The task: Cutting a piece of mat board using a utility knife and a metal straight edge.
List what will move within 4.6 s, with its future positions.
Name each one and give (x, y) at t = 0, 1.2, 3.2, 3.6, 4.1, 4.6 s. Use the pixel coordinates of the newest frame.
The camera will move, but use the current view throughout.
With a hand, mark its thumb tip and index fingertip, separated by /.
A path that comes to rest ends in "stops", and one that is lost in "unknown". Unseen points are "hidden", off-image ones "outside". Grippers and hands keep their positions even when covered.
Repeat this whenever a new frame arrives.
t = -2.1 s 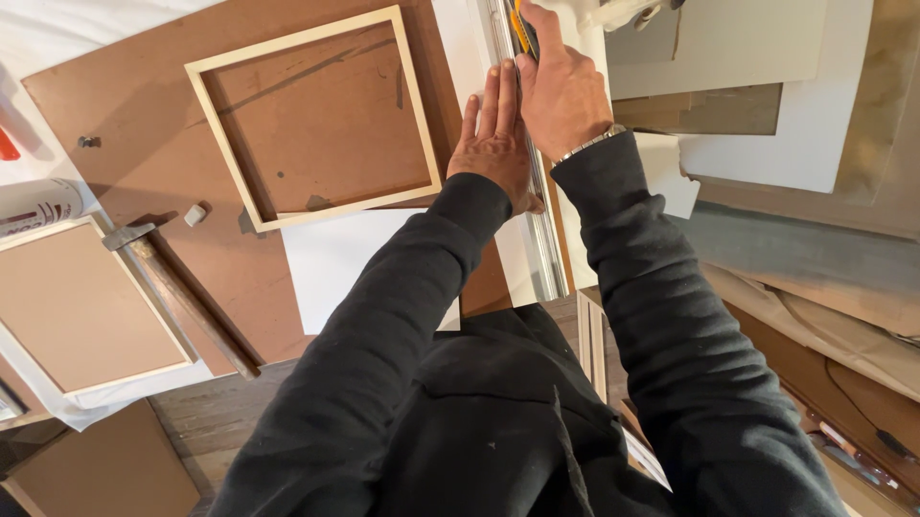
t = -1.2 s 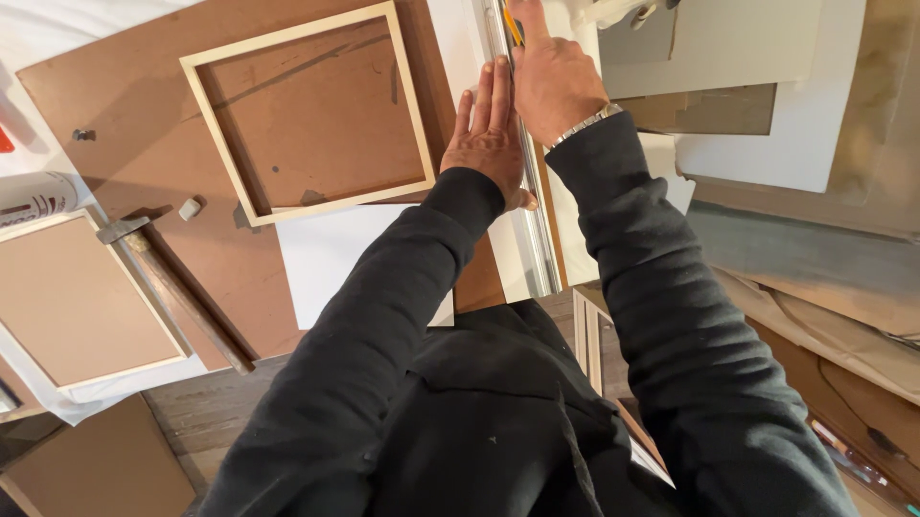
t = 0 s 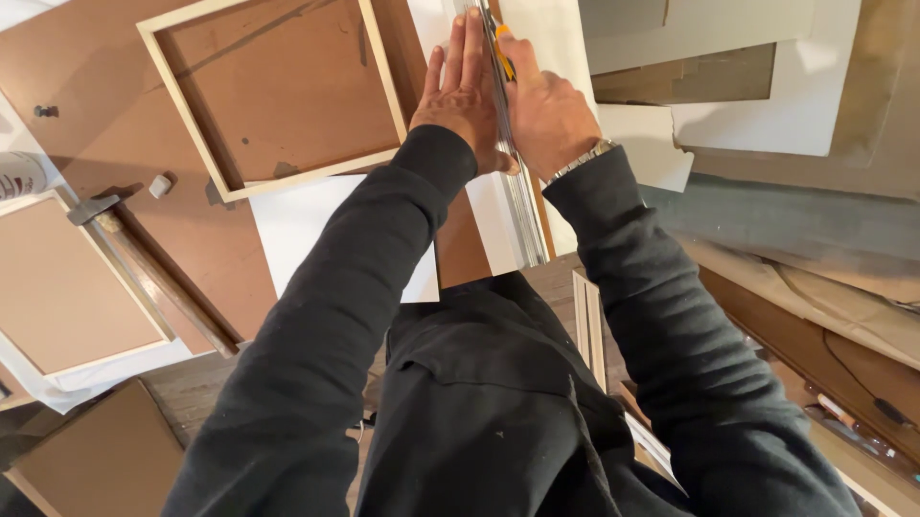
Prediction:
yellow and black utility knife: (505, 55) (541, 211) (592, 307) (540, 99) outside outside
left hand: (512, 168)/(497, 40) (510, 166)/(470, 57) (507, 163)/(467, 72) (514, 169)/(483, 39) (512, 170)/(488, 25) (512, 170)/(486, 29)
right hand: (510, 86)/(510, 40) (544, 239)/(545, 199) (589, 331)/(595, 297) (540, 131)/(548, 86) (484, 4)/outside (486, 1)/outside

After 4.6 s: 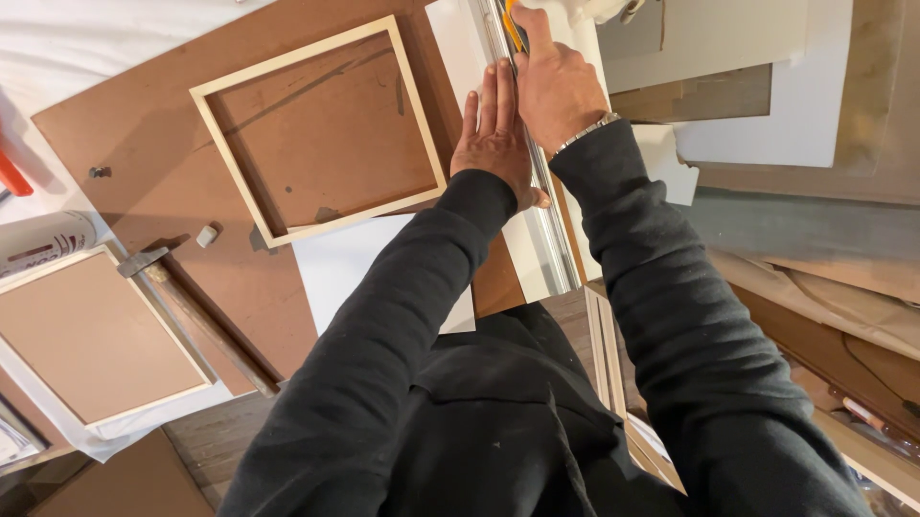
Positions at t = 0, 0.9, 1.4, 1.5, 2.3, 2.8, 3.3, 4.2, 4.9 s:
yellow and black utility knife: (516, 29) (544, 121) (581, 251) (587, 270) (600, 316) (595, 352) (624, 336) (605, 269) (535, 45)
left hand: (545, 205)/(517, 79) (542, 200)/(525, 81) (548, 197)/(504, 78) (548, 195)/(504, 78) (540, 195)/(502, 75) (538, 196)/(490, 111) (546, 197)/(505, 80) (546, 200)/(504, 78) (541, 203)/(519, 74)
right hand: (519, 56)/(524, 13) (543, 147)/(550, 110) (588, 275)/(588, 241) (594, 297)/(593, 261) (603, 348)/(604, 308) (602, 379)/(605, 359) (625, 360)/(634, 321) (606, 294)/(618, 251) (535, 73)/(538, 19)

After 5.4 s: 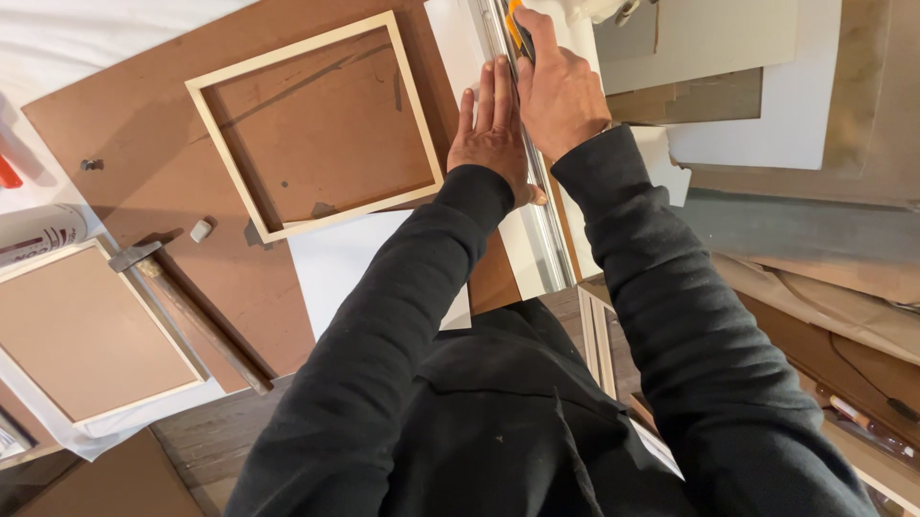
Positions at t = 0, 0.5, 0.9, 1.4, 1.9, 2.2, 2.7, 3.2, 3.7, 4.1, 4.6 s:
yellow and black utility knife: (520, 32) (517, 28) (519, 34) (545, 123) (576, 238) (587, 283) (595, 319) (598, 318) (595, 315) (599, 402) (621, 361)
left hand: (541, 201)/(517, 77) (545, 204)/(512, 76) (544, 205)/(515, 75) (537, 181)/(520, 81) (541, 192)/(501, 75) (542, 192)/(501, 75) (537, 192)/(498, 74) (537, 193)/(499, 72) (535, 189)/(498, 65) (537, 176)/(494, 47) (540, 188)/(505, 62)
right hand: (523, 60)/(525, 11) (518, 56)/(521, 15) (521, 66)/(523, 22) (549, 146)/(548, 113) (584, 270)/(580, 227) (595, 312)/(592, 277) (597, 351)/(597, 310) (600, 353)/(600, 312) (599, 352)/(601, 310) (602, 390)/(610, 366) (596, 369)/(610, 364)

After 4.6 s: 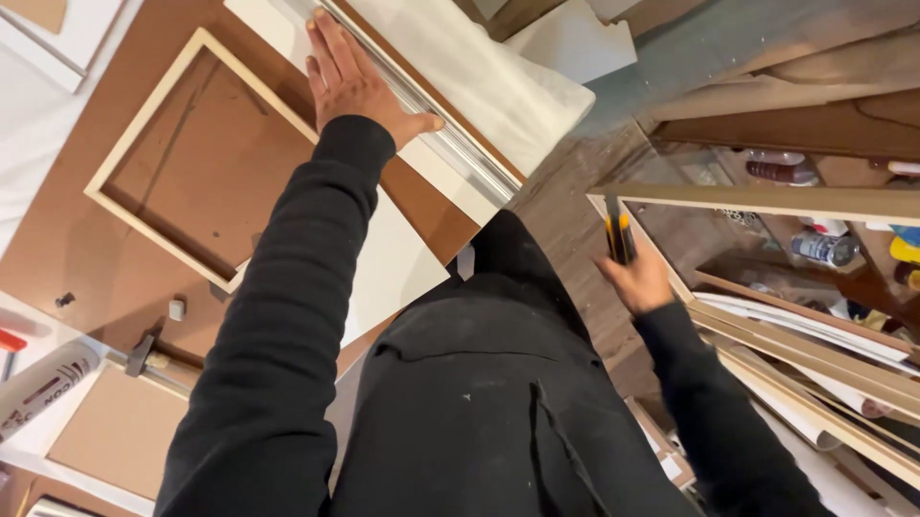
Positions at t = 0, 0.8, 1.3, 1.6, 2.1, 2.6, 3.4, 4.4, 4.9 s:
yellow and black utility knife: (620, 238) (549, 156) (562, 170) (551, 177) (562, 164) (560, 162) (559, 181) (554, 174) (552, 177)
left hand: (438, 116)/(332, 18) (343, 13)/outside outside outside (392, 120)/(382, 86) (427, 190)/(422, 165) (416, 152)/(397, 110) (308, 27)/outside (284, 13)/outside
right hand: (598, 259)/(612, 247) (524, 195)/(533, 183) (526, 198)/(540, 189) (516, 204)/(529, 191) (525, 191)/(540, 179) (519, 191)/(536, 185) (524, 206)/(534, 201) (517, 198)/(529, 188) (517, 199)/(525, 194)

